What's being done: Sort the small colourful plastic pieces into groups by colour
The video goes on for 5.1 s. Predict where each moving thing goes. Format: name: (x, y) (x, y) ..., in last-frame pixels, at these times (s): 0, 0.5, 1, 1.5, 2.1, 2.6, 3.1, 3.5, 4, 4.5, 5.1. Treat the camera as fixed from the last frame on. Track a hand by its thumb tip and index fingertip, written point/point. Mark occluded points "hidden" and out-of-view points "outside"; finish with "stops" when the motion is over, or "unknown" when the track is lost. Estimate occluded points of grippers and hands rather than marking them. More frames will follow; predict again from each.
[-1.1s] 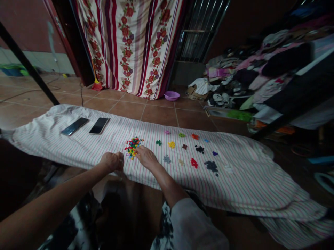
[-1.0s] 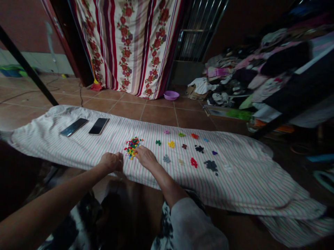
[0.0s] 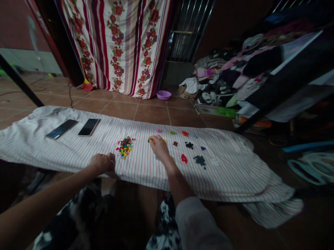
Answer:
small yellow plastic piece: (149, 140) (166, 142) (165, 143) hidden hidden hidden hidden hidden hidden hidden hidden
small yellow plastic piece: hidden hidden hidden hidden hidden hidden (130, 148) (132, 146) (163, 140) (165, 143) (166, 142)
right hand: (152, 141)/(148, 140) (170, 145)/(167, 143) (168, 146)/(165, 144) (161, 144)/(159, 143) (131, 152)/(126, 152) (129, 151)/(129, 151) (131, 151)/(129, 150) (137, 149)/(133, 148) (166, 140)/(162, 139) (168, 145)/(164, 143) (168, 144)/(165, 142)

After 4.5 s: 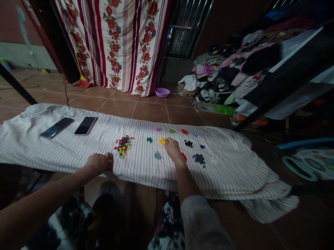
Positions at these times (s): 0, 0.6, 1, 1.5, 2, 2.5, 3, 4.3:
right hand: (167, 143)/(164, 141) (167, 142)/(164, 140) (168, 142)/(165, 141) (166, 141)/(162, 139) (132, 149)/(128, 149) (128, 149)/(125, 149) (128, 150)/(126, 150) (140, 149)/(135, 147)

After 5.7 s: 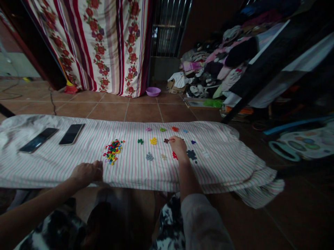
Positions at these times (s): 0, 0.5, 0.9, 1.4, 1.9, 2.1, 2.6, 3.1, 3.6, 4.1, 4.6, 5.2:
right hand: (172, 142)/(169, 140) (173, 143)/(170, 142) (172, 142)/(167, 142) (172, 142)/(168, 141) (145, 137)/(142, 136) (129, 142)/(125, 142) (121, 148)/(114, 148) (119, 151)/(110, 152) (116, 146)/(115, 147) (113, 147)/(113, 148) (113, 147)/(113, 146) (131, 139)/(129, 138)

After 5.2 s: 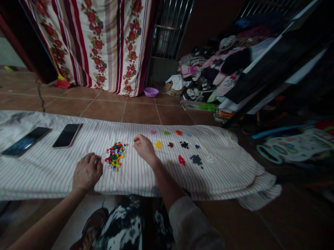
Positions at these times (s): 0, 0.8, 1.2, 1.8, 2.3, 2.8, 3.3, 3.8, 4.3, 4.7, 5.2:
small brown plastic piece: (135, 141) (173, 146) (173, 146) (173, 146) hidden hidden hidden hidden hidden hidden hidden
small brown plastic piece: hidden hidden hidden hidden hidden hidden hidden hidden hidden (120, 145) (160, 144)
right hand: (137, 143)/(134, 141) (177, 147)/(173, 146) (176, 149)/(172, 147) (175, 148)/(172, 147) (158, 141)/(155, 140) (125, 148)/(120, 149) (119, 150)/(115, 150) (117, 151)/(114, 151) (117, 147)/(115, 148) (124, 147)/(120, 146) (163, 147)/(159, 145)

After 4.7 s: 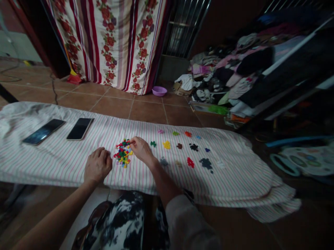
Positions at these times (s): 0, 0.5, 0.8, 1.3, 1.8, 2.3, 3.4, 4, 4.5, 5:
small brown plastic piece: (129, 142) (169, 145) (186, 145) (181, 144) hidden hidden hidden hidden hidden hidden
left hand: (109, 157)/(109, 154) (109, 157)/(109, 155) (109, 158)/(109, 155) (108, 157)/(109, 154) (108, 157)/(108, 154) (108, 157)/(108, 154) (106, 157)/(108, 154) (107, 157)/(108, 154) (109, 159)/(110, 156) (119, 170)/(110, 154)
right hand: (133, 144)/(130, 143) (172, 147)/(168, 145) (190, 147)/(185, 145) (184, 147)/(178, 145) unknown

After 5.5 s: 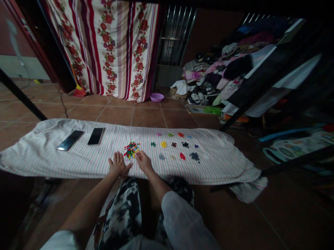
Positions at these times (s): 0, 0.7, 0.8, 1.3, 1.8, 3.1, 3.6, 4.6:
small pink plastic piece: (136, 154) (143, 151) (144, 151) (161, 135) hidden hidden hidden hidden
left hand: (131, 163)/(120, 154) (135, 168)/(122, 155) (135, 168)/(123, 155) (135, 168)/(123, 156) (135, 168)/(124, 156) (134, 165)/(122, 154) unknown

